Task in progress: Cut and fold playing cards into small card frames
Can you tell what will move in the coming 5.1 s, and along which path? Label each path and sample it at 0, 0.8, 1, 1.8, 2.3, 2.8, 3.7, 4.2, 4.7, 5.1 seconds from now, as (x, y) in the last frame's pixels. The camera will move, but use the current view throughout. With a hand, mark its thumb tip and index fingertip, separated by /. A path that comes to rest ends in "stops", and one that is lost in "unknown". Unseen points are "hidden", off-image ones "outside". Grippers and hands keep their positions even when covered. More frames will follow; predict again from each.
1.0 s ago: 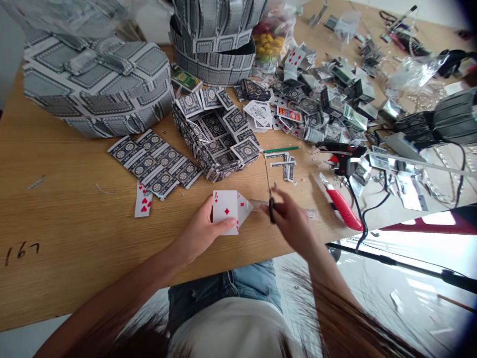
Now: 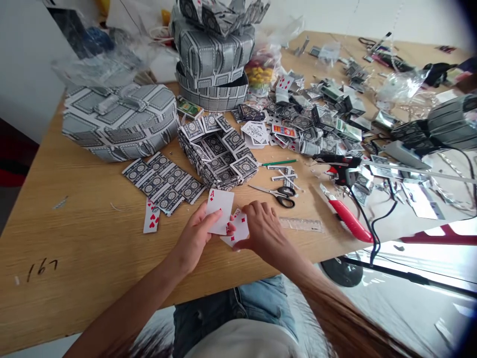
ace of diamonds card: (219, 211) (213, 196) (208, 201) hidden hidden hidden hidden hidden hidden hidden
two of diamonds card: (238, 229) (221, 219) (220, 208) (225, 211) (226, 212) (229, 211) (230, 211) (235, 221) (244, 237) (249, 229)
left hand: (226, 210)/(227, 207) (223, 207)/(219, 198) (228, 211)/(228, 205) (229, 213)/(232, 203) (230, 213)/(232, 204) (231, 215)/(234, 206) (230, 214)/(234, 206) (240, 225)/(237, 221) (229, 246)/(251, 235) (228, 229)/(245, 220)
right hand: (231, 246)/(239, 217) (233, 215)/(237, 232) (236, 210)/(233, 225) (236, 216)/(234, 220) (238, 216)/(237, 222) (241, 217)/(238, 222) (239, 220)/(240, 224) (250, 224)/(247, 227) (249, 239)/(252, 252) (252, 235)/(261, 242)

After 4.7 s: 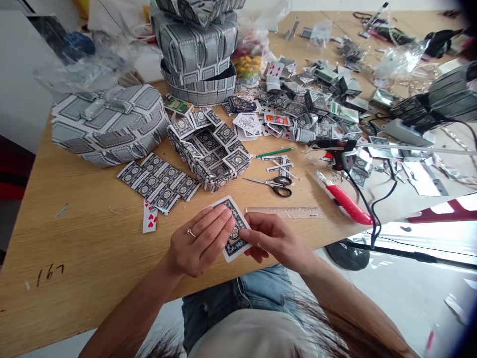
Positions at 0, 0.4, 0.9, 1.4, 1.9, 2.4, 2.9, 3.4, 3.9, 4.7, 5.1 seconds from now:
ace of diamonds card: hidden hidden (219, 207) (231, 208) (196, 211) (204, 220) stops
two of diamonds card: (233, 229) (237, 220) (239, 213) (272, 196) (253, 220) (249, 217) (248, 211) stops
clear plastic ruler: (285, 212) (285, 212) (285, 212) (285, 212) (285, 212) (288, 213) (287, 208) (273, 231) stops
left hand: (221, 239)/(241, 227) (222, 223)/(236, 212) (243, 222)/(234, 210) (224, 208)/(216, 200) (191, 219)/(183, 214) (246, 244)/(250, 228) (247, 242)/(247, 222) (242, 224)/(258, 210) (245, 220)/(258, 208) (245, 222)/(259, 211) (244, 221)/(262, 213)
right hand: (239, 230)/(246, 243) (243, 226)/(254, 233) (244, 219)/(247, 221) (279, 196)/(271, 187) (259, 214)/(249, 208) (295, 217)/(296, 209) (300, 220)/(285, 199) (271, 252)/(269, 225) (270, 259)/(277, 228) (270, 260)/(278, 230) (267, 263)/(274, 231)

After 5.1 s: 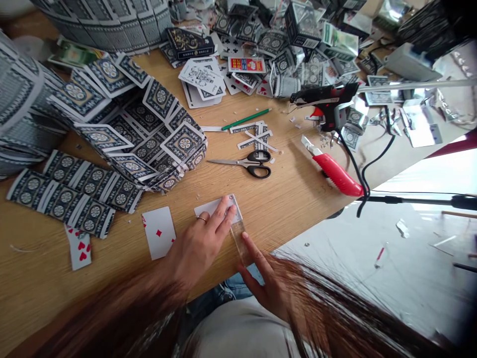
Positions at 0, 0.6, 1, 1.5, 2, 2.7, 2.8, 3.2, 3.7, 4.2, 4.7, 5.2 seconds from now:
clear plastic ruler: (243, 244) (245, 248) (245, 246) (245, 246) (245, 243) (245, 243) (245, 243) (245, 244) (245, 243) (245, 244) (242, 231) (244, 202)
green pencil: (246, 119) (246, 119) (242, 121) (299, 184) (285, 207) (281, 209) (281, 209) (281, 208) (281, 208) (284, 208) (264, 264) (264, 224)
left hand: (210, 225)/(234, 208) (207, 226)/(232, 208) (205, 226)/(232, 208) (205, 225)/(233, 208) (210, 223)/(232, 208) (209, 223)/(233, 208) (208, 224)/(233, 207) (210, 223)/(233, 207) (209, 225)/(233, 207) (208, 224)/(233, 208) (214, 225)/(226, 214) (214, 241)/(225, 226)
right hand: (244, 266)/(247, 233) (269, 144)/(262, 145) (266, 116)/(259, 126) (256, 179)/(266, 180) (247, 199)/(256, 201) (245, 200)/(253, 201) (245, 200)/(254, 201) (245, 199)/(254, 201) (245, 199)/(253, 201) (248, 196)/(257, 199) (249, 252)/(238, 233) (259, 223)/(240, 209)

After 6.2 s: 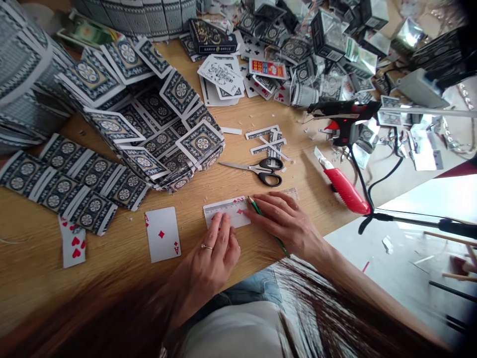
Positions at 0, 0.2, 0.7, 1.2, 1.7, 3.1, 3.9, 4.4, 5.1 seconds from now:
left hand: (229, 241)/(235, 230) (228, 242)/(234, 230) (224, 246)/(234, 223) (223, 245)/(234, 223) (221, 246)/(232, 222) (221, 245)/(234, 222) (220, 246)/(234, 222) (222, 248)/(235, 222) (218, 247)/(231, 221)

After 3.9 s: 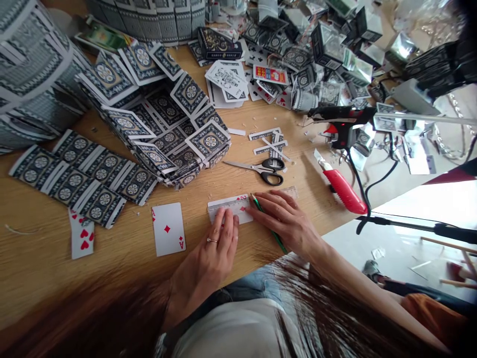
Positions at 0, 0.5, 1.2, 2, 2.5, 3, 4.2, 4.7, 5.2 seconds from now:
green pencil: (268, 223) (269, 224) (275, 226) (250, 191) (255, 192) (249, 190) (289, 187) stops
right hand: (267, 224)/(247, 210) (267, 225)/(246, 210) (269, 221)/(248, 207) (218, 203)/(220, 203) (225, 203)/(227, 204) (221, 204)/(222, 204) (257, 193)/(259, 197) (259, 188)/(264, 191) (255, 192)/(257, 196)

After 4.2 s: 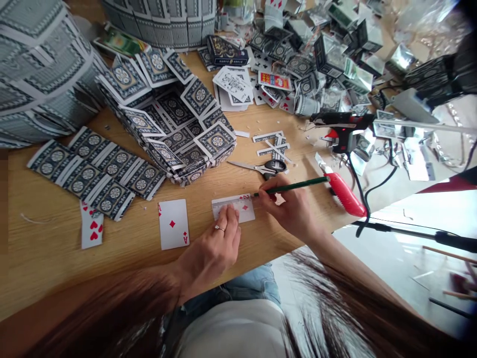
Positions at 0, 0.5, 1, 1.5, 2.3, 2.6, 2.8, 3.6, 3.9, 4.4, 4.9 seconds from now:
black-handled scissors: (265, 170) (265, 170) (265, 170) (265, 170) (265, 170) (265, 170) (265, 170) (265, 170) (266, 170) (297, 190) (214, 263)
two of diamonds card: (233, 210) (233, 210) (233, 210) (233, 210) (233, 210) (233, 210) (233, 210) (232, 210) (231, 210) (182, 237) (151, 228)
clear plastic ruler: (257, 202) (257, 202) (257, 202) (257, 201) (257, 202) (256, 202) (257, 202) (285, 214) stops
green pencil: (291, 187) (292, 182) (290, 184) (292, 185) (244, 184) (275, 186) (290, 167) (243, 137) stops
right hand: (260, 192)/(262, 195) (263, 187)/(267, 190) (258, 191)/(260, 195) (256, 192)/(258, 196) (224, 199)/(227, 201) (248, 187)/(243, 184) (286, 161)/(277, 144) (280, 209)/(285, 203) (281, 176)/(273, 168) (290, 207)/(294, 197) (211, 306)/(217, 269)

